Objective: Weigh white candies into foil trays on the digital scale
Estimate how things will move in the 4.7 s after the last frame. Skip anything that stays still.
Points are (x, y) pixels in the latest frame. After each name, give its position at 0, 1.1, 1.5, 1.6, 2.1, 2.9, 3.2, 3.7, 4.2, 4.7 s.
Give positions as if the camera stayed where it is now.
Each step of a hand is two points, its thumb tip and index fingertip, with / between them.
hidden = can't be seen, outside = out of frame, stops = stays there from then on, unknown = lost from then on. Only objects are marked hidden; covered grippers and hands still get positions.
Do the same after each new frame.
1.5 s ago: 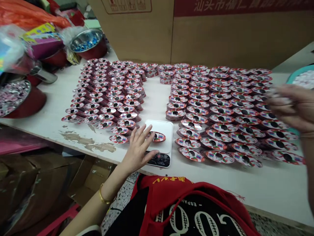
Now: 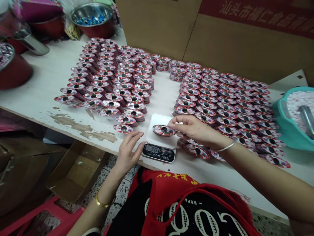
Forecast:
handful of white candies: hidden hidden (188, 131) (192, 135) (188, 145) (175, 133) (196, 140) (215, 148) (220, 146) (225, 147)
left hand: (143, 142)/(144, 133) (143, 142)/(144, 132) (143, 141)/(143, 131) (142, 141)/(143, 131) (145, 139)/(147, 130) (147, 136)/(149, 128) (142, 135)/(144, 127) (160, 137)/(163, 120) (154, 128)/(156, 114) (157, 125)/(159, 114)
right hand: (168, 124)/(171, 128) (158, 131)/(154, 131) (177, 119)/(177, 125) (186, 123)/(184, 128) (178, 134)/(175, 132) (167, 123)/(164, 121) (193, 127)/(186, 126) (213, 133)/(207, 135) (218, 132)/(213, 132) (224, 131)/(218, 132)

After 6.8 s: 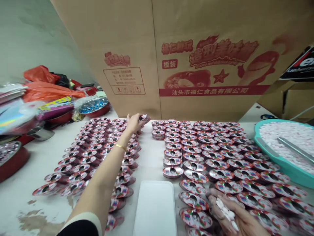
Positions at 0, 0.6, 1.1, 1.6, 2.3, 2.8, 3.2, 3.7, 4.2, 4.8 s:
oval red printed foil tray: (143, 119) (157, 212) (158, 208) stops
handful of white candies: hidden hidden hidden hidden hidden (190, 221) outside outside outside hidden
left hand: (145, 121)/(143, 118) (156, 221)/(159, 199) outside/(132, 216) outside/(131, 217) (155, 235)/(157, 212) (140, 224)/(141, 205) (156, 221)/(158, 198) (137, 162)/(138, 155) (146, 178)/(149, 172) (148, 210)/(150, 190)

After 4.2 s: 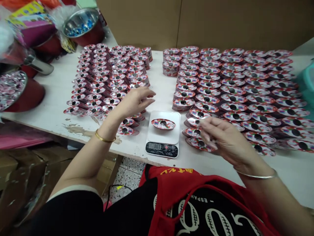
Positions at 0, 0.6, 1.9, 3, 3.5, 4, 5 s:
oval red printed foil tray: (163, 124) (163, 124) (163, 123) (167, 74) stops
oval red printed foil tray: hidden hidden (142, 52) (142, 52) (140, 52) (140, 35) (160, 127)
handful of white candies: (209, 140) hidden (211, 133) hidden hidden (220, 111) hidden
left hand: (154, 100)/(156, 98) (155, 121)/(157, 110) (162, 121)/(166, 115) (157, 62)/(154, 57) (143, 51)/(140, 50) (143, 33)/(142, 34) (141, 137)/(140, 123)
right hand: (198, 121)/(201, 129) (185, 108)/(182, 113) (207, 117)/(204, 116) unknown

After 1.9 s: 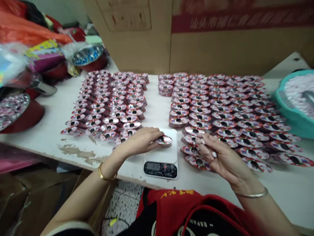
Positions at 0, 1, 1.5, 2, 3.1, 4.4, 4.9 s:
oval red printed foil tray: (162, 140) (164, 94) stops
oval red printed foil tray: (142, 77) (142, 77) (139, 76) (139, 64) (159, 145) stops
handful of white candies: (208, 151) hidden hidden (214, 128) hidden hidden hidden
left hand: (160, 139)/(164, 132) (154, 83)/(152, 79) (142, 75)/(140, 74) (142, 63)/(141, 63) (141, 156)/(140, 141) (140, 154)/(142, 147) (140, 161)/(142, 153)

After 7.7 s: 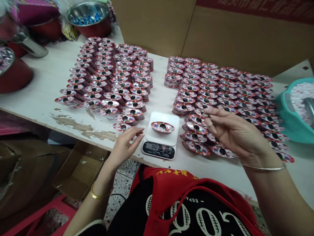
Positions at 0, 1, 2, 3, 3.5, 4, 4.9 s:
oval red printed foil tray: (162, 127) (164, 127) (172, 84) stops
oval red printed foil tray: (123, 127) (123, 127) (124, 129) (159, 123) (162, 127) stops
left hand: (142, 136)/(145, 130) (157, 134)/(162, 121) (129, 129)/(128, 122) (155, 127)/(155, 121) (145, 124)/(145, 123) (143, 130)/(142, 131) (141, 137)/(142, 137)
right hand: (208, 116)/(205, 111) (218, 123)/(214, 123) (209, 126)/(203, 124) (303, 105)/(305, 108) unknown

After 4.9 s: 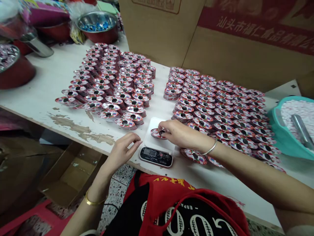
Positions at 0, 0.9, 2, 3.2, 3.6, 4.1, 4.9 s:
oval red printed foil tray: (160, 134) (160, 134) (160, 134) (160, 134) (164, 134) (164, 130) (174, 95)
handful of white candies: hidden (221, 168) (188, 169) (186, 171) (186, 170) (186, 167) hidden
left hand: (141, 142)/(141, 143) (184, 175)/(183, 175) (150, 118)/(149, 120) (162, 128)/(169, 125) (156, 136)/(165, 134) (158, 132)/(159, 134) (189, 160)/(184, 151)
right hand: (165, 132)/(160, 134) (218, 164)/(221, 157) (186, 158)/(182, 159) (185, 159)/(178, 163) (185, 159)/(177, 162) (184, 155)/(176, 159) (183, 144)/(179, 145)

